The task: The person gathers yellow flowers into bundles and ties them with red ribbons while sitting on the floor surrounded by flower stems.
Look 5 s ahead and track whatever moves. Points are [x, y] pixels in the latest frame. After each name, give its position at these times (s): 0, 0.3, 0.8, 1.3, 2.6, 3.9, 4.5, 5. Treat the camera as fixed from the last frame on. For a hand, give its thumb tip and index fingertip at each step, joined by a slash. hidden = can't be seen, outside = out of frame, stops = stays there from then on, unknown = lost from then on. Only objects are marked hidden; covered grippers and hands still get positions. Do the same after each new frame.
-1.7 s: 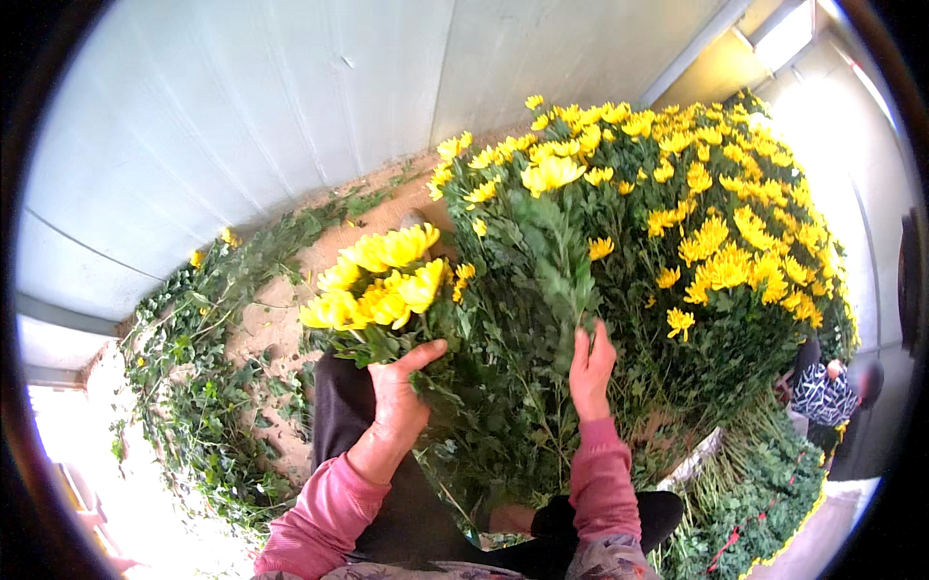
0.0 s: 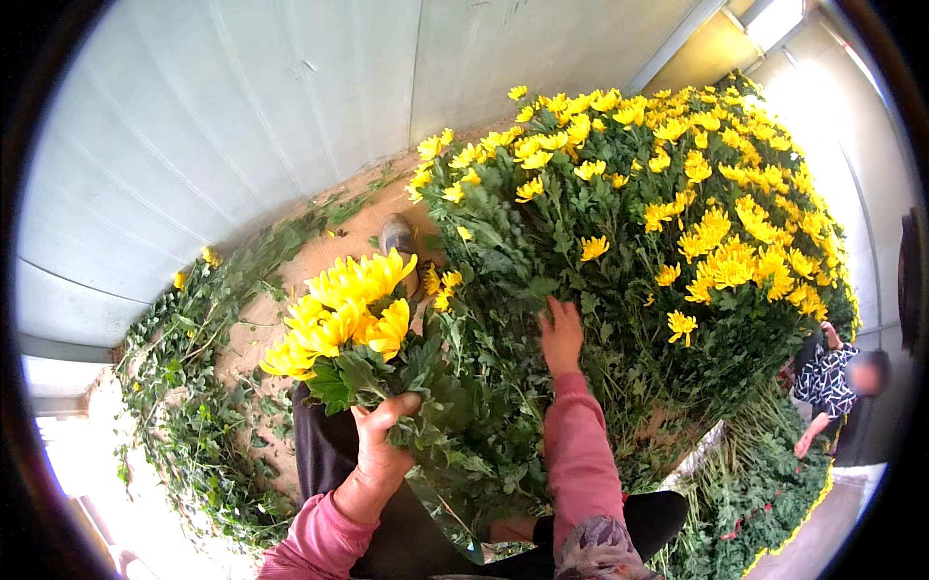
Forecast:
bunch of yellow chrysanthemums: [380, 380] [392, 370] [430, 362] [459, 372] [392, 384] [394, 381] [390, 389] [440, 391]
single yellow flower stem: [530, 275] [576, 292] [515, 364] hidden hidden hidden hidden hidden
pair of yellow flower stems: hidden hidden hidden hidden [591, 351] [608, 288] hidden hidden
single yellow flower stem: hidden hidden hidden hidden hidden hidden [539, 267] [569, 261]
left hand: [401, 401]/[399, 372] [406, 394]/[405, 363] [439, 394]/[434, 356] [472, 412]/[466, 388] [401, 404]/[402, 385] [427, 406]/[407, 373] [424, 408]/[402, 374] [452, 406]/[441, 375]
right hand: [544, 318]/[552, 300] [585, 352]/[599, 334] [542, 447]/[538, 415] [501, 461]/[490, 434] [609, 333]/[612, 325] [598, 305]/[609, 292] [533, 288]/[545, 266] [567, 281]/[574, 266]

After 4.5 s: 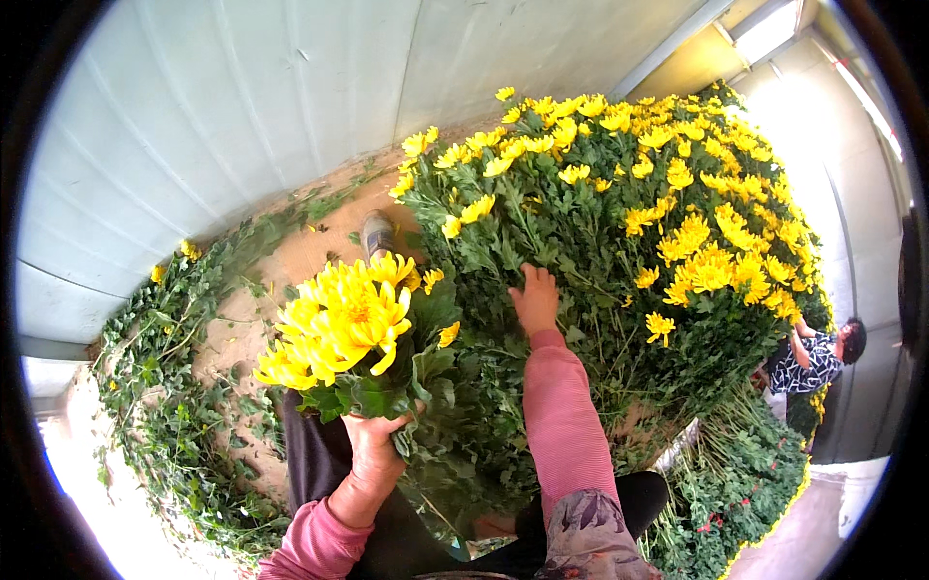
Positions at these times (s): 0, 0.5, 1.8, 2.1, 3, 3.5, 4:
bunch of yellow chrysanthemums: [380, 389] [429, 390] [429, 399] hidden [442, 526] [521, 546] [523, 532]
single yellow flower stem: [520, 268] [551, 263] hidden hidden hidden hidden hidden
left hand: [416, 408]/[391, 374] [441, 406]/[429, 374] [415, 408]/[423, 354] unknown
right hand: [513, 289]/[525, 267] [549, 283]/[555, 268] [429, 508]/[528, 413] unknown

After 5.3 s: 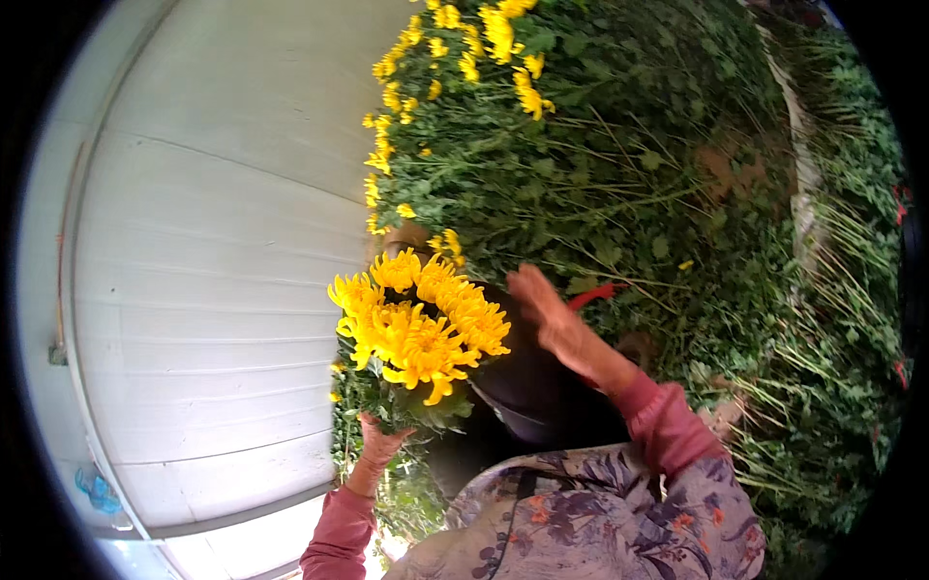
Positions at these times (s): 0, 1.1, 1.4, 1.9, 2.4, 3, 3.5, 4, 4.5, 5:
bunch of yellow chrysanthemums: [409, 389] [506, 345] [492, 354] [433, 353] [384, 365] [400, 365] stops
red ribbon strip: hidden hidden hidden hidden hidden hidden hidden [622, 282] [619, 291] [631, 304]
bundle of red ribbons: [591, 296] [591, 296] [591, 296] [591, 296] [584, 309] [588, 298] [590, 306] [585, 323] [588, 314] [591, 325]
left hand: [421, 433]/[389, 392] [478, 389]/[476, 323] [489, 401]/[461, 339] [426, 401]/[414, 373] [409, 408]/[396, 387] [422, 410]/[407, 384] [421, 409]/[409, 382] stops
right hand: [522, 342]/[518, 269] [535, 431]/[536, 404] [479, 395]/[460, 338] [535, 426]/[537, 415] [614, 275]/[604, 296] [613, 281]/[607, 281] [627, 353]/[625, 355] [601, 297]/[592, 291] [628, 285]/[623, 288] [642, 282]/[631, 291]

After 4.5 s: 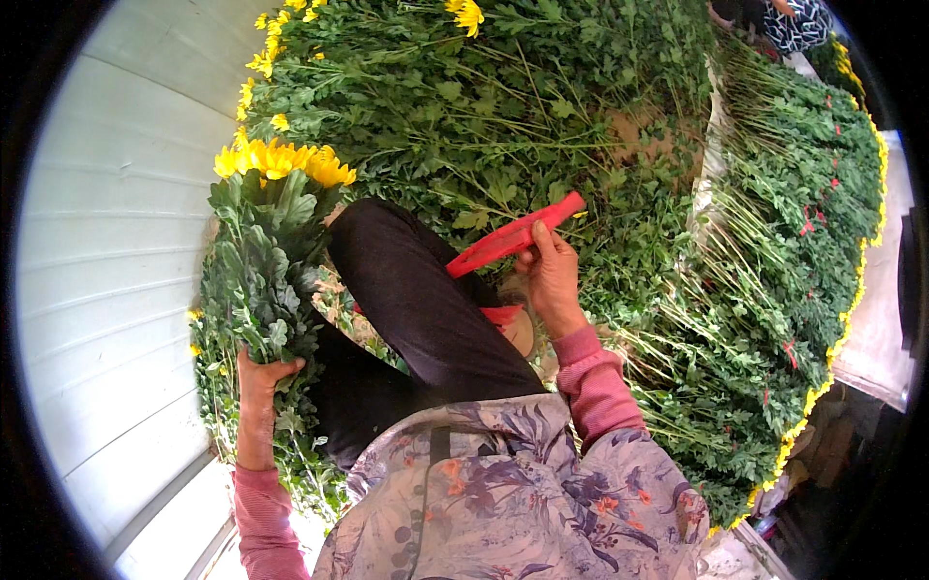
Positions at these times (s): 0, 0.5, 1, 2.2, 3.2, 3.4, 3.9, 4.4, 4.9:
bunch of yellow chrysanthemums: [269, 312] [268, 311] [270, 310] [169, 327] [168, 311] [149, 316] [318, 298] [347, 353] [357, 354]
red ribbon strip: [523, 232] [535, 247] [533, 242] [296, 279] [352, 272] [355, 288] [392, 419] [371, 338] [404, 316]
left hand: [300, 362]/[279, 328] [300, 362]/[281, 330] [301, 361]/[285, 331] [236, 425]/[233, 380] [202, 388]/[180, 320] [189, 387]/[178, 313] [322, 379]/[320, 325] [388, 348]/[367, 319] [392, 334]/[370, 314]
right hand: [534, 227]/[527, 229] [551, 225]/[536, 234] [555, 228]/[546, 239] [332, 332]/[326, 329] [391, 311]/[385, 303] [380, 334]/[373, 325] [383, 407]/[361, 402] [351, 347]/[335, 344] [340, 316]/[364, 302]

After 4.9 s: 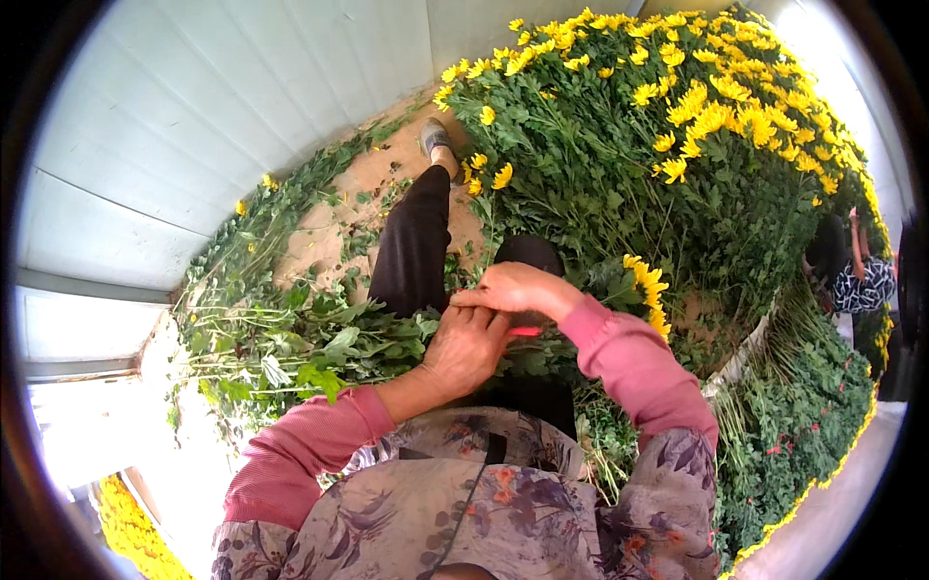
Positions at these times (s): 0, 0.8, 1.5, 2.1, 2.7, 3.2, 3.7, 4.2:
bunch of yellow chrysanthemums: [457, 333] [453, 333] [443, 332] [393, 326] [400, 329] [433, 332] [447, 334] [447, 335]
red ribbon strip: [520, 332] [478, 276] [479, 318] [511, 325] [498, 297] [478, 321] [482, 320] [487, 326]
left hand: [505, 338]/[505, 312] [494, 339]/[496, 314] [474, 303]/[480, 303] [507, 320]/[509, 314] [490, 308]/[481, 303] [477, 303]/[457, 312] [491, 315]/[478, 319] [481, 329]/[480, 325]
right hand: [465, 296]/[483, 300] [477, 290]/[470, 250] [488, 328]/[491, 324] [515, 326]/[510, 306] [506, 304]/[502, 303] [499, 350]/[504, 346] [502, 344]/[510, 342] [502, 333]/[503, 329]

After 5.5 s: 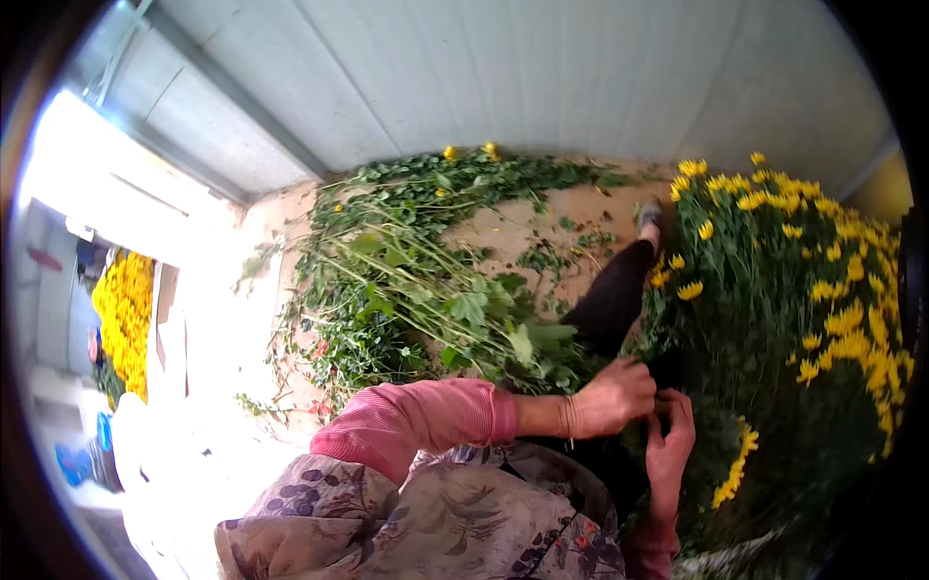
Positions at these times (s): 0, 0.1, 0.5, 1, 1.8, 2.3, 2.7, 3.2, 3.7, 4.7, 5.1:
bunch of yellow chrysanthemums: [566, 370] [560, 374] [593, 382] [629, 382] [630, 386] [632, 375] [635, 375] [591, 381] [623, 402] outside outside
red ribbon strip: [653, 406] [654, 415] [671, 433] [691, 455] [701, 458] [693, 450] [694, 457] [670, 450] [673, 438] outside hidden
broken green stem piece: hidden hidden hidden hidden [459, 310] [390, 278] hidden hidden hidden hidden hidden
left hand: [634, 417]/[635, 410] [621, 432]/[625, 424] [520, 359]/[562, 309] [451, 255]/[441, 196] [463, 320]/[481, 307] [409, 265]/[409, 264] [380, 261]/[375, 246] [431, 231]/[428, 216] [483, 369]/[531, 251] [668, 471]/[701, 474] [695, 411]/[732, 418]
right hand: [656, 415]/[659, 410] [662, 415]/[665, 410] [693, 434]/[697, 425] [701, 454]/[707, 446] [712, 455]/[713, 452] [707, 448]/[706, 445] [707, 454]/[707, 450] [688, 452]/[688, 448] [690, 445]/[694, 440] [747, 574]/[751, 556] outside

